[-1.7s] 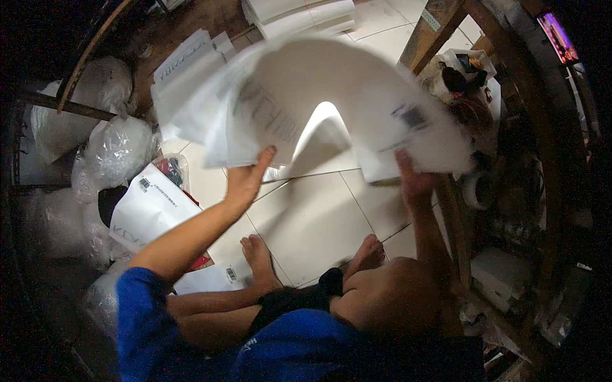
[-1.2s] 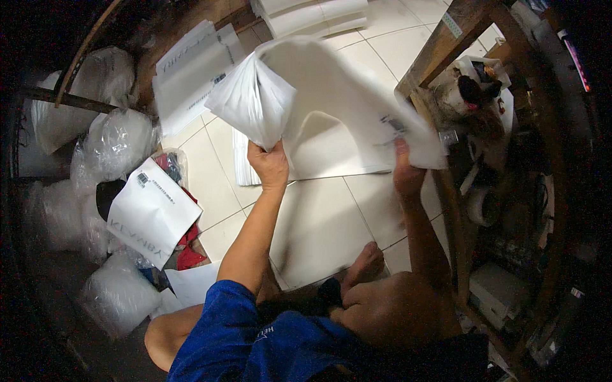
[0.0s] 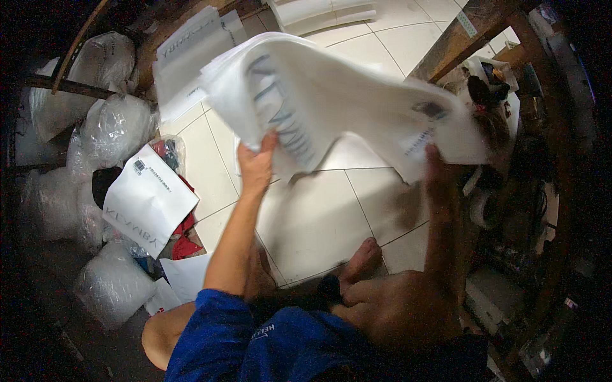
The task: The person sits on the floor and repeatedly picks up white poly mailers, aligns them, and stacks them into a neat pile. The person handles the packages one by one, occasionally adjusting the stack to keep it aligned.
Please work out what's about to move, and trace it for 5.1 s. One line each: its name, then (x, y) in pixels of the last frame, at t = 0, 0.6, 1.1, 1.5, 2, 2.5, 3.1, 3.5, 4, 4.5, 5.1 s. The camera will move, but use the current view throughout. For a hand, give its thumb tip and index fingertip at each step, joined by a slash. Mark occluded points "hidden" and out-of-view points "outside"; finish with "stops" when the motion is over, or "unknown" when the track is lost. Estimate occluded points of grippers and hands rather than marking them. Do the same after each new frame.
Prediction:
stack of white poly mailers: (339, 105) (350, 197) (346, 199) (349, 200) (332, 198) stops
bunch of white poly mailers: (194, 55) (194, 55) (194, 55) (194, 55) (194, 55) (195, 63) (202, 57) (195, 45) (183, 64) (175, 36) (181, 69)
left hand: (278, 135)/(272, 128) (297, 211)/(291, 203) (288, 205)/(273, 202) (255, 201)/(238, 191) (186, 119)/(179, 114) (187, 100)/(173, 96) (182, 77)/(182, 81) (166, 50)/(177, 44) (180, 69)/(190, 67) (178, 85)/(168, 94) (185, 102)/(202, 99)
right hand: (431, 147)/(433, 140) (417, 192)/(417, 185) (414, 200)/(415, 188) (411, 200)/(419, 189) (416, 163)/(419, 151) (240, 58)/(252, 42) (244, 62)/(254, 46) (241, 39)/(245, 47) (200, 37)/(200, 46) (163, 13)/(178, 5) outside

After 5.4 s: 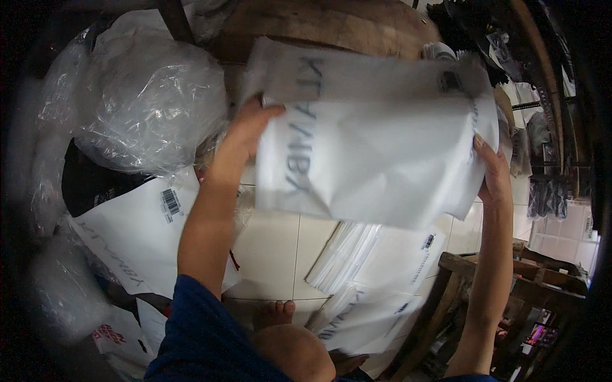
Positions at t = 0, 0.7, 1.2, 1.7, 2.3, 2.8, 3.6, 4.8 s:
bunch of white poly mailers: (373, 148) (320, 109) (322, 110) (339, 82) (371, 243) (287, 342) (388, 360) (361, 335)
left hand: (279, 110)/(278, 102) (257, 77)/(244, 72) (266, 79)/(259, 71) (265, 47)/(242, 30) (170, 233)/(156, 192) (189, 294)/(171, 264) (313, 367)/(294, 346) (320, 323)/(310, 312)
right hand: (476, 137)/(469, 129) (381, 130)/(386, 126) (384, 121)/(384, 114) (416, 102)/(416, 99) (446, 258)/(446, 245) (384, 360)/(387, 365) (431, 334)/(433, 322) (391, 330)/(392, 323)

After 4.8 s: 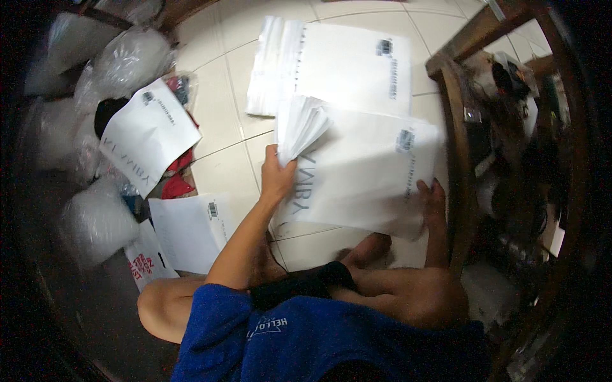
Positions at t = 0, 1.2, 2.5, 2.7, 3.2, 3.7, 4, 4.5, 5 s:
bunch of white poly mailers: (354, 172) (356, 169) (353, 166) (354, 165) (355, 166) (354, 166) (355, 164) (343, 155) (336, 143)
left hand: (293, 158)/(281, 148) (294, 158)/(271, 144) (298, 154)/(277, 144) (297, 155)/(278, 145) (299, 156)/(283, 145) (295, 156)/(285, 149) (293, 160)/(283, 151) (277, 214)/(265, 208) (280, 198)/(272, 188)
right hand: (420, 183)/(423, 177) (420, 179)/(428, 174) (418, 177)/(424, 171) (418, 177)/(427, 170) (417, 173)/(421, 162) (411, 170)/(410, 165) (415, 172)/(413, 168) (428, 201)/(433, 195) (429, 203)/(436, 196)

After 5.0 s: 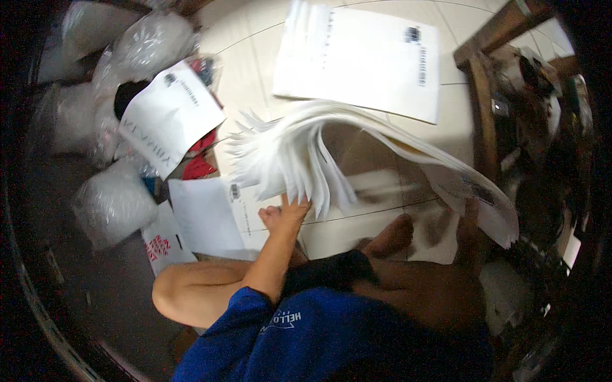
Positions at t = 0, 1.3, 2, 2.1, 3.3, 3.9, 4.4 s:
bunch of white poly mailers: (359, 129) (383, 162) (379, 161) (379, 161) (360, 160) stops
bunch of white poly mailers: (172, 117) (172, 117) (172, 117) (172, 117) (164, 121) (151, 128) (150, 145)
left hand: (301, 184)/(294, 174) (323, 157)/(305, 156) (326, 162)/(291, 138) (326, 163)/(290, 138) (208, 128)/(201, 109) (171, 140)/(159, 123) (159, 154)/(148, 142)
right hand: (452, 192)/(459, 185) (443, 163)/(448, 156) (447, 167)/(458, 159) (447, 167)/(458, 159) (449, 166)/(456, 157) (448, 162)/(464, 154) (441, 131)/(448, 117)

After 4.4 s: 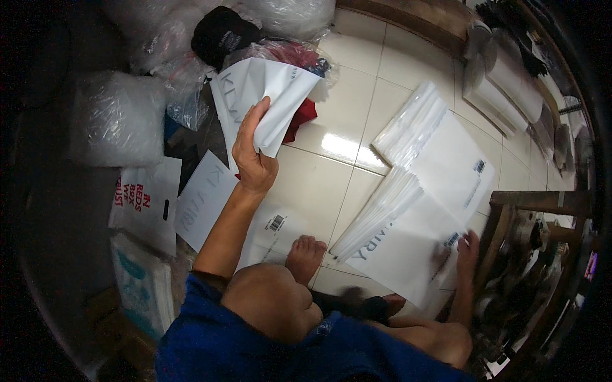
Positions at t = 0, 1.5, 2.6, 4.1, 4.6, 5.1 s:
bunch of white poly mailers: (261, 105) (359, 108) (419, 213) (410, 254) stops
left hand: (275, 129)/(269, 103) (297, 141)/(321, 142) (348, 182)/(352, 169) (377, 241)/(389, 225) (382, 238)/(383, 218) (378, 238)/(374, 217)
right hand: (462, 244)/(470, 237) outside (498, 236)/(505, 222) (443, 276)/(447, 270) stops

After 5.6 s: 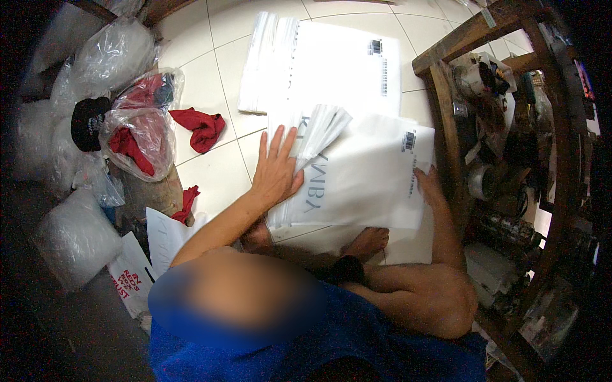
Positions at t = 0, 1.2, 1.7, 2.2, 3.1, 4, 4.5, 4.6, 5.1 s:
bunch of white poly mailers: (352, 172) (346, 174) (348, 173) (339, 130) (323, 138) (326, 167) (330, 162) stops
single white poly mailer: (170, 237) (170, 237) (170, 237) (170, 237) (170, 237) (170, 237) (201, 244) (195, 246) (112, 217)
left hand: (300, 173)/(288, 165) (292, 174)/(264, 146) (293, 175)/(273, 158) (256, 192)/(238, 168) (255, 170)/(247, 152) (223, 181)/(207, 170) (154, 239)/(148, 233) (146, 245)/(142, 239) (54, 229)/(57, 203)
right hand: (415, 170)/(418, 161) (405, 165)/(418, 156) (406, 166)/(405, 163) (415, 193)/(421, 181) (419, 173)/(428, 165) (412, 155)/(415, 148) (418, 159)/(428, 146) (419, 154)/(431, 141) (350, 126)/(342, 94)

